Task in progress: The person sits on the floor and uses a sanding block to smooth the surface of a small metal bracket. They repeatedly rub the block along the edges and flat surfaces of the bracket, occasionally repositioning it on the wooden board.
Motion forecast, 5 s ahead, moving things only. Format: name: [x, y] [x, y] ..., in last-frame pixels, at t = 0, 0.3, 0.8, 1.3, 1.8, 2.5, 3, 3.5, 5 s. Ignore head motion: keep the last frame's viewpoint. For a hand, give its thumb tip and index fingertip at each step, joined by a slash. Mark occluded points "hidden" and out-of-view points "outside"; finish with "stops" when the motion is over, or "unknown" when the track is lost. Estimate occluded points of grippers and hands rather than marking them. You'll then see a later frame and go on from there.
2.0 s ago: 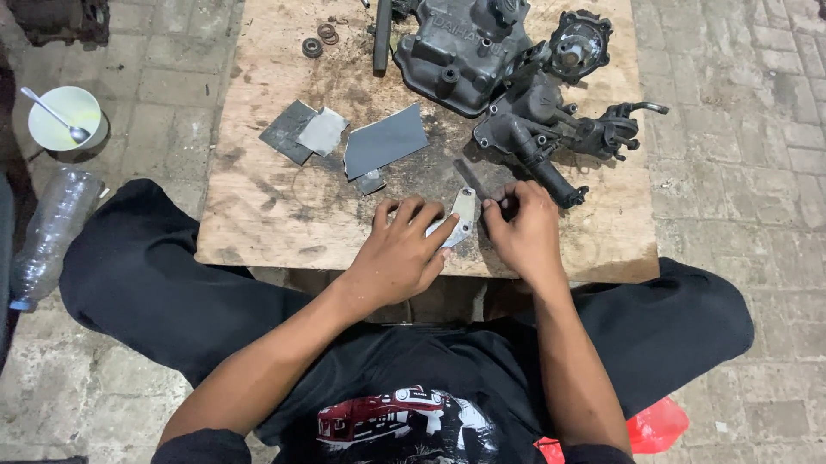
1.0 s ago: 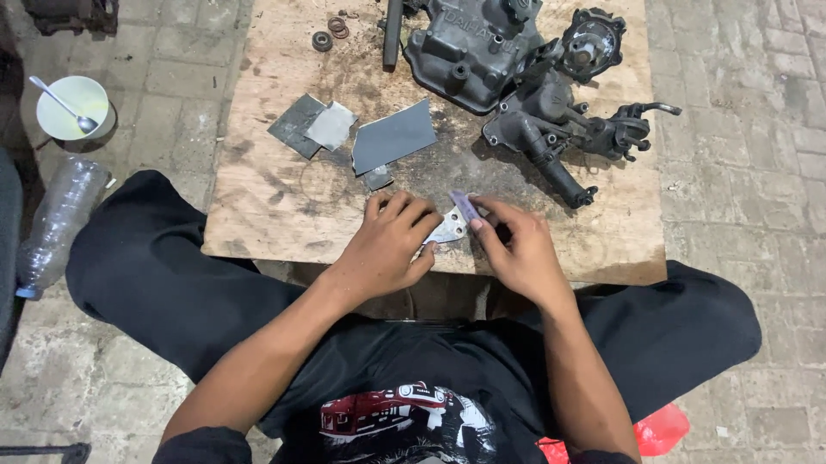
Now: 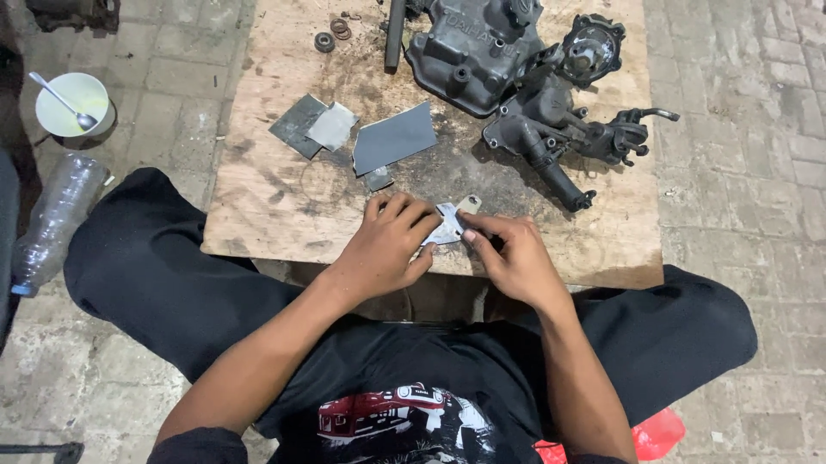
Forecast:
thin flat metal blade: [454, 222] [456, 220] [449, 227] [443, 230] [484, 194] stops
small folded sandpaper piece: [496, 242] hidden hidden hidden [512, 220] [458, 232] [480, 224] [473, 210] [450, 208]
left hand: [431, 246]/[438, 222] [430, 249]/[431, 222] [421, 248]/[418, 230] [424, 251]/[424, 221] [428, 244]/[420, 231] [431, 244]/[420, 223] [443, 237]/[423, 222] [429, 253]/[416, 231] [428, 255]/[416, 238]
right hand: [473, 233]/[459, 218] [468, 237]/[463, 218] [460, 245]/[455, 229] [457, 250]/[451, 230] [520, 214]/[519, 190] [468, 237]/[451, 221] [473, 234]/[472, 213] [472, 215]/[470, 208] [458, 226]/[458, 203]

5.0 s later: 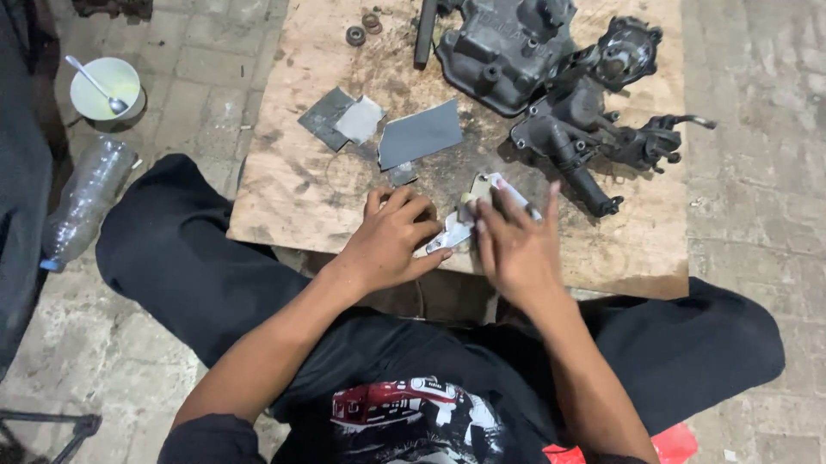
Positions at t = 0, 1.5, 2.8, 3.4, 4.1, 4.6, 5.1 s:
angled silver metal bracket: [461, 223] [461, 223] [463, 220] [464, 212] stops
small folded sandpaper piece: [470, 206] hidden [489, 213] [488, 214] [455, 248] [459, 251] [499, 211]
left hand: [446, 252]/[434, 235] [445, 254]/[437, 233] [444, 254]/[437, 230] [458, 247]/[446, 235] [458, 256]/[456, 241] [456, 249]/[448, 253] [452, 245]/[448, 227]
right hand: [478, 224]/[478, 202] [476, 241]/[470, 206] [489, 218]/[497, 193] [499, 218]/[495, 201] [469, 258]/[460, 249] [466, 260]/[462, 258] [509, 218]/[506, 212]

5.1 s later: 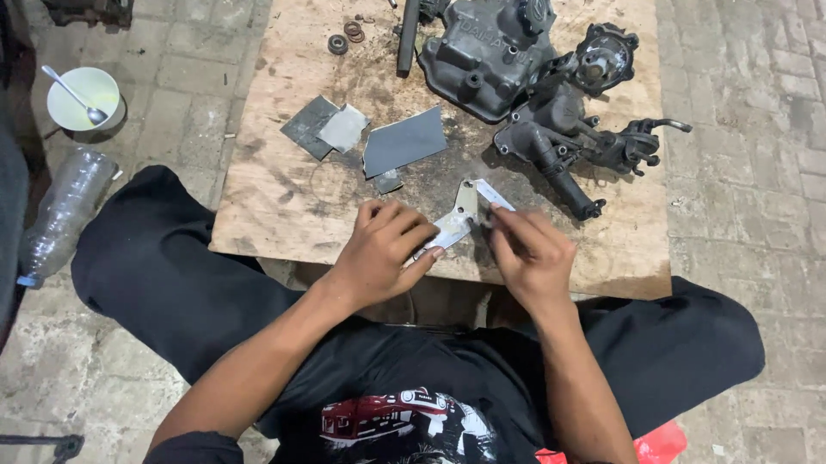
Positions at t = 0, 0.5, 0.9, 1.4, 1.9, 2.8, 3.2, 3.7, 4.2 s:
small folded sandpaper piece: [485, 215] [457, 223] [454, 233] [461, 217] [453, 220] [437, 225] [459, 219] [443, 232] [474, 219]
left hand: [439, 250]/[435, 232] [438, 260]/[431, 240] [434, 260]/[420, 251] stops
right hand: [495, 222]/[492, 216] [452, 238]/[451, 228] [450, 245]/[448, 239] [464, 231]/[463, 225] [462, 236]/[462, 230] [443, 246]/[436, 240] [474, 232]/[461, 221] [456, 246]/[448, 241] [478, 223]/[477, 216]

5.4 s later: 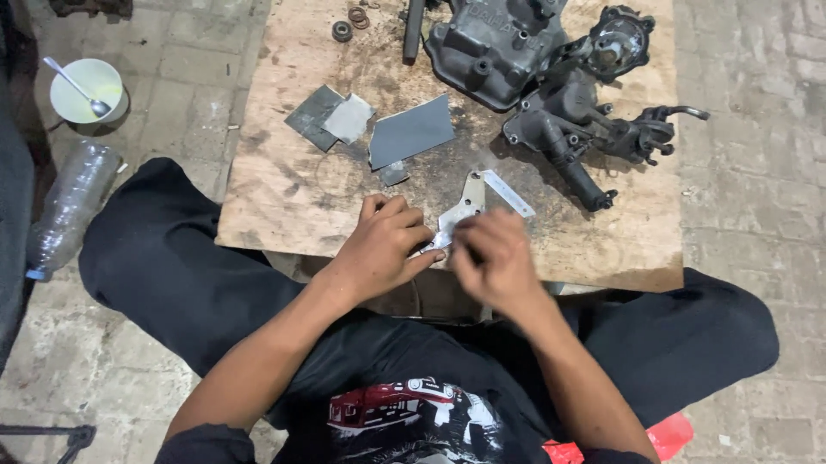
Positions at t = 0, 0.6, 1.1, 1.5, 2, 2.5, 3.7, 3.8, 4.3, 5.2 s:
small folded sandpaper piece: [453, 229] [440, 230] [458, 212] [457, 215] [458, 212] [458, 212] [463, 206] [460, 206] [455, 217] [463, 205]
left hand: [439, 255]/[423, 245] [435, 256]/[423, 245] [424, 237]/[424, 239] [428, 229]/[430, 233] [436, 236]/[434, 231] [439, 243]/[435, 227] [446, 250]/[437, 232] stops
right hand: [452, 241]/[451, 247] [445, 243]/[443, 246] [463, 224]/[460, 227] [464, 220]/[460, 225] [464, 224]/[461, 227] [465, 224]/[461, 227] [471, 230]/[461, 217] [468, 229]/[460, 217] [461, 234]/[460, 235] [463, 216]/[468, 221]

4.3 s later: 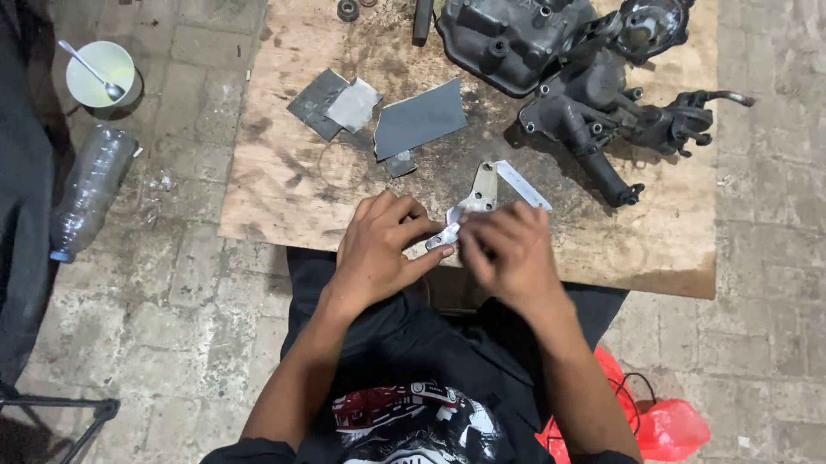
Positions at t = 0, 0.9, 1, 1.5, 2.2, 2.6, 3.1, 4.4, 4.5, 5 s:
angled silver metal bracket: [467, 209] [461, 216] [469, 204] [470, 202] [461, 213] [469, 201] [477, 194] [468, 213] [473, 203] [467, 209]
small folded sandpaper piece: [456, 215] [464, 204] [449, 216] [449, 214] [466, 191] [444, 214] [448, 212] [480, 200] [453, 218] [467, 219]
right hand: [462, 233]/[462, 234] [464, 215]/[469, 220] [449, 232]/[452, 234] [455, 229]/[449, 213] [461, 200]/[467, 201] [444, 220]/[450, 222] [445, 217]/[451, 221] [479, 212]/[481, 218] [461, 231]/[457, 237] [469, 225]/[464, 237]

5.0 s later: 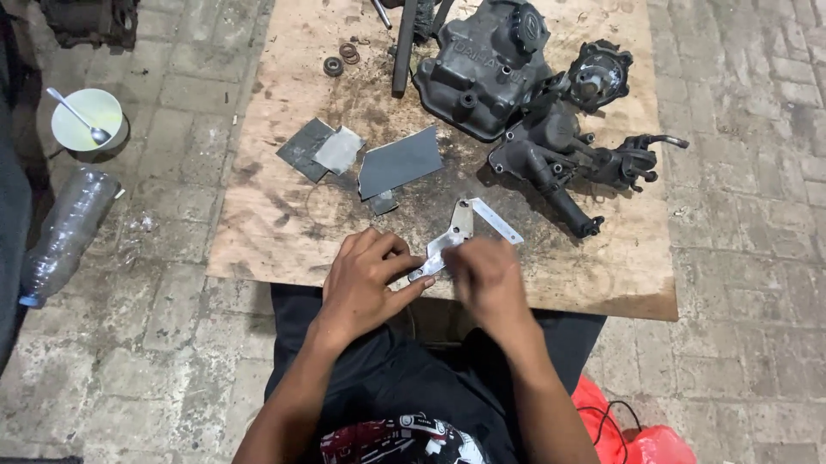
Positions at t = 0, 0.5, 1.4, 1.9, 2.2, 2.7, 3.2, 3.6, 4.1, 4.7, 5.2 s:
small folded sandpaper piece: [449, 249] [449, 240] [429, 244] [425, 243] [433, 245] [430, 243] [435, 251] [456, 241] [442, 251] [455, 249] [435, 248]
right hand: [452, 255]/[447, 267] [454, 246]/[455, 260] [436, 252]/[435, 257] [429, 250]/[432, 258] [438, 251]/[438, 259] [435, 255]/[435, 264] [441, 266]/[436, 272] [459, 240]/[462, 255] [447, 264]/[446, 273] [459, 249]/[459, 259] [433, 263]/[436, 268]

